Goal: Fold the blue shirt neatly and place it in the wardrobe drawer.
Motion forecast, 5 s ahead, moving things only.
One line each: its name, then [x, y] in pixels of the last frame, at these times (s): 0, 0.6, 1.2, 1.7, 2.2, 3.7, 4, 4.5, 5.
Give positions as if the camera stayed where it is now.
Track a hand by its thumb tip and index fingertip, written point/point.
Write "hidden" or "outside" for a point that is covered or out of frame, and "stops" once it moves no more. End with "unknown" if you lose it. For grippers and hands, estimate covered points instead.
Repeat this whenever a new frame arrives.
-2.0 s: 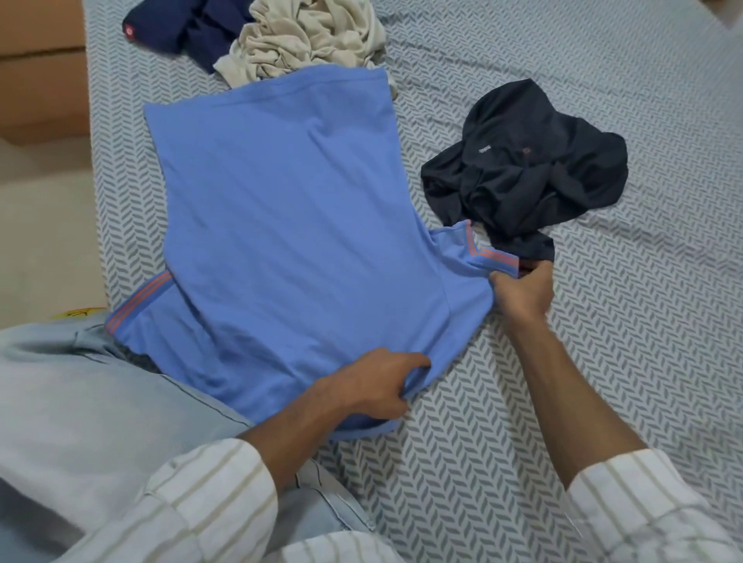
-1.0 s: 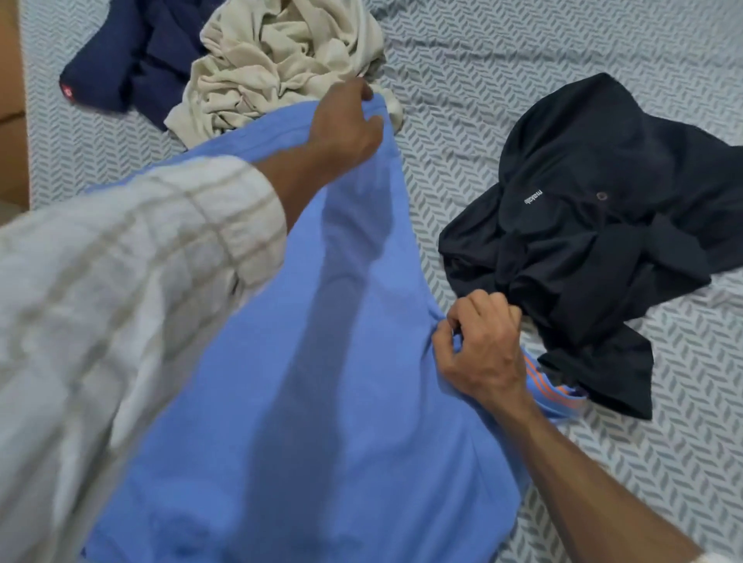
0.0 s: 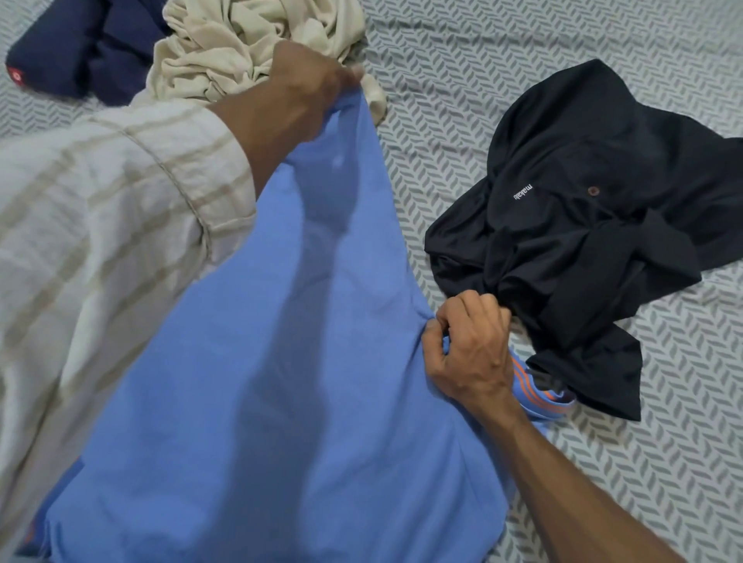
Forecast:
light blue polo shirt: [288, 371] [300, 362] [288, 370] [236, 407] [208, 391] [207, 462] [187, 490] [222, 446] [264, 419]
left hand: [363, 73]/[332, 80] [378, 68]/[361, 87] [202, 284]/[197, 243] [83, 424]/[70, 436] [79, 442]/[86, 447] outside outside outside/[217, 554] outside/[178, 543]
right hand: [441, 319]/[449, 329] [450, 324]/[454, 324] [438, 324]/[444, 308] [97, 274]/[96, 260] [52, 180]/[51, 188] outside/[85, 521] [91, 530]/[76, 540] [201, 456]/[209, 475] [262, 432]/[265, 433]

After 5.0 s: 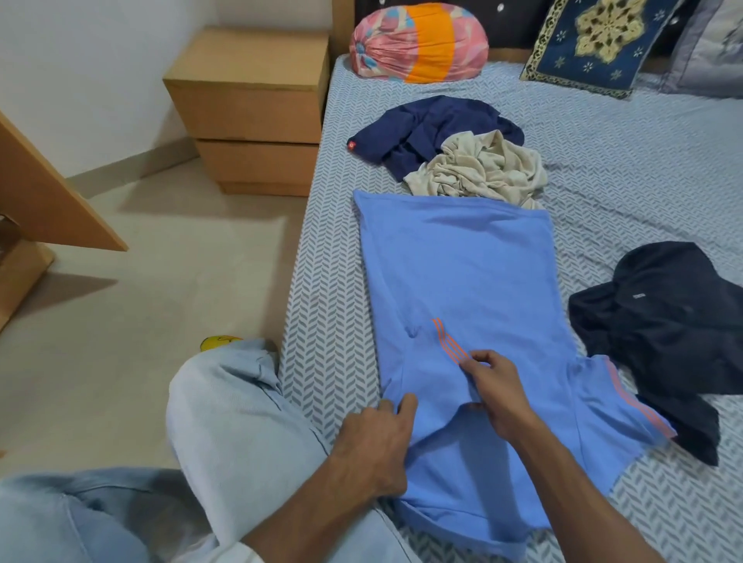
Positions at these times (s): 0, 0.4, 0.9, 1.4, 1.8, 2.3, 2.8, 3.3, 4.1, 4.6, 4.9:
light blue polo shirt: [482, 342] [479, 343] [484, 345] [485, 326] [484, 321] [486, 315] [485, 316] [491, 341] [484, 346] [481, 352] [481, 355]
left hand: [391, 455]/[405, 395] [401, 480]/[424, 432] [384, 326]/[389, 321] [376, 205]/[382, 191] [369, 200]/[382, 197] [405, 179]/[407, 168] [447, 202]/[447, 190] [392, 325]/[385, 326] [394, 488]/[378, 455] [405, 477]/[373, 450] [423, 386]/[415, 378]
right hand: [458, 361]/[458, 364] [455, 387]/[471, 373] [418, 342]/[423, 338] [428, 340]/[435, 340] [427, 341]/[434, 339] [439, 343]/[447, 347] [440, 343]/[448, 348] [436, 341]/[447, 347] [454, 381]/[483, 343] [459, 378]/[483, 344] [581, 362]/[594, 348]

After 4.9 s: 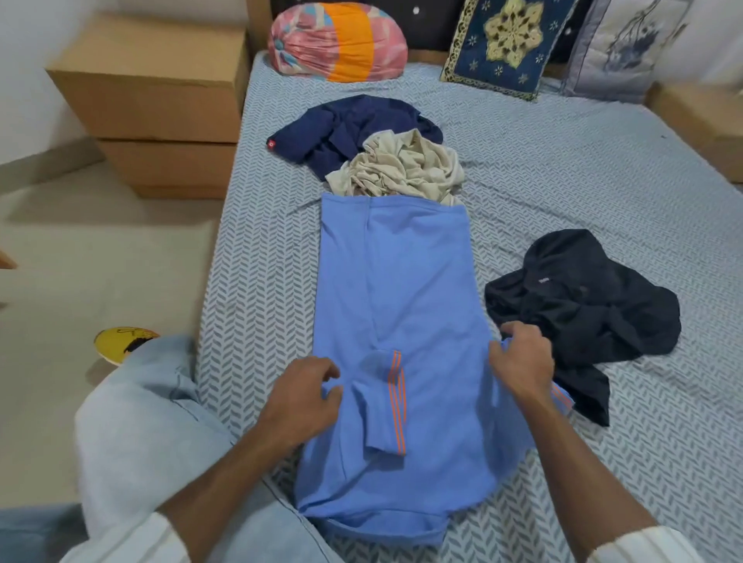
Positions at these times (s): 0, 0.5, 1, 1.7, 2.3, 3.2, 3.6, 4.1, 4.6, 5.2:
light blue polo shirt: [406, 348] [394, 339] [376, 348] [383, 346] [382, 345] [381, 336] [376, 330] [375, 352] stops
left hand: [342, 386]/[337, 379] [359, 348]/[377, 345] [389, 342]/[381, 336] [384, 342]/[381, 334] [384, 344]/[371, 335] [371, 346]/[356, 331] [369, 340]/[360, 332] [371, 370]/[360, 356] [336, 381]/[347, 375] [373, 438]/[379, 417]
right hand: [493, 346]/[505, 332] [439, 334]/[450, 336] [391, 347]/[388, 351] [413, 213]/[415, 213] [402, 223]/[435, 210] [369, 195]/[370, 201] [368, 258]/[372, 246] [416, 403]/[421, 359] [426, 365]/[434, 375] [387, 458]/[376, 398]

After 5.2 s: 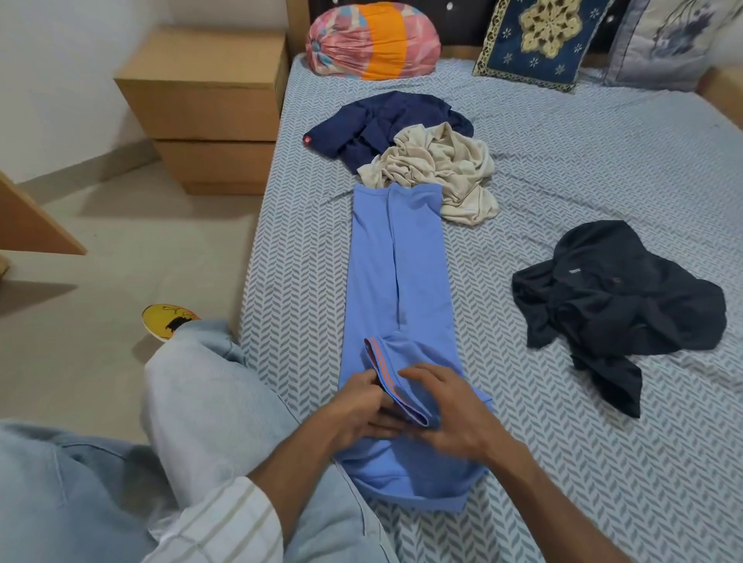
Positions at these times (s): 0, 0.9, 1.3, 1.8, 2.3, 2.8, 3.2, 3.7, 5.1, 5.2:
light blue polo shirt: [401, 333] [402, 336] [402, 334] [402, 329] [402, 327] [403, 327] [399, 311] [400, 328] [402, 334] [402, 336]
left hand: [396, 410]/[403, 392] [375, 378]/[364, 396] [349, 306]/[345, 299] [363, 219]/[357, 227] [365, 195]/[354, 196] [358, 191]/[353, 189] [360, 194]/[358, 188] [348, 262]/[350, 258] [352, 252]/[352, 251] [352, 251]/[352, 252]
right hand: [409, 428]/[400, 373] [445, 400]/[426, 384] [437, 288]/[438, 282] [424, 214]/[436, 216] [436, 197]/[441, 202] [437, 198]/[438, 198] [432, 204]/[434, 204] [460, 289]/[458, 275] [445, 247]/[453, 256] [444, 247]/[456, 256]

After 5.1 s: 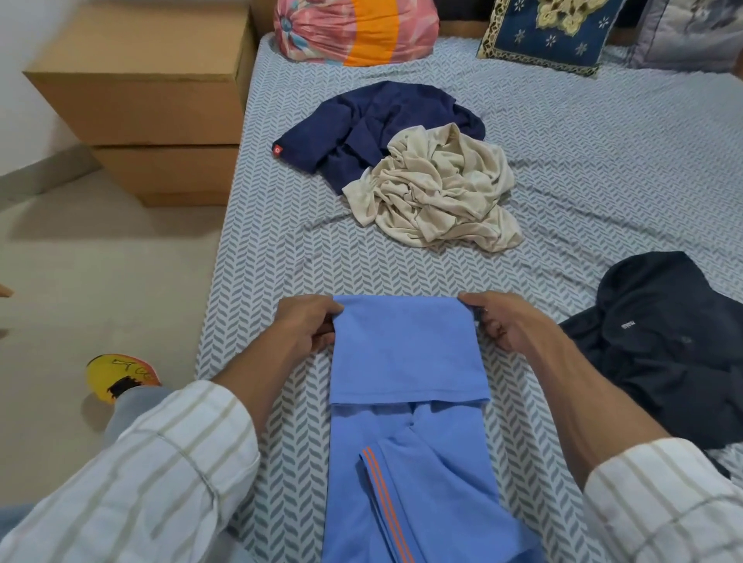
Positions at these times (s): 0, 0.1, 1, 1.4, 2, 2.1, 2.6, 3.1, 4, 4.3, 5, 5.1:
light blue polo shirt: [410, 430] [410, 431] [417, 468] outside outside outside outside outside outside outside [412, 319] [412, 349]
left hand: [339, 312]/[339, 311] [339, 311]/[339, 311] [356, 325]/[345, 306] [332, 512]/[354, 510] outside outside [352, 454]/[337, 479] [377, 466]/[322, 440] [361, 518]/[308, 460] [373, 547]/[343, 520] [316, 360]/[294, 337] [318, 380]/[312, 356]
right hand: [461, 298]/[473, 312] [459, 298]/[477, 312] [465, 313]/[471, 311] [545, 491]/[547, 480] outside outside [474, 443]/[494, 468] [446, 464]/[494, 443] [471, 516]/[516, 479] [466, 559]/[486, 535] [485, 350]/[492, 323] [478, 373]/[475, 340]

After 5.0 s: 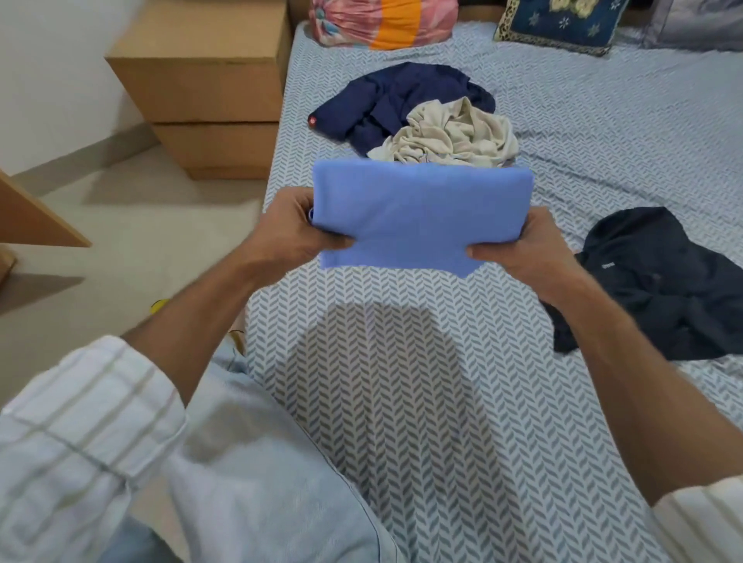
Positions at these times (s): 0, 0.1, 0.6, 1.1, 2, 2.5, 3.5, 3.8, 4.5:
light blue polo shirt: [418, 217] [418, 246] [396, 371] stops
left hand: [350, 242]/[334, 234] [350, 264]/[346, 252] [312, 403]/[345, 395] [330, 338]/[347, 334] [344, 302]/[358, 306] [341, 305]/[358, 304] [415, 338]/[412, 336] [420, 348]/[415, 343] [335, 345]/[327, 355]
right hand: [472, 250]/[479, 232] [468, 273]/[467, 250] [450, 389]/[434, 373] [420, 371]/[408, 373] [363, 304]/[368, 326] [404, 341]/[395, 337] [432, 295]/[426, 296] [441, 299]/[432, 293] [458, 341]/[460, 358]

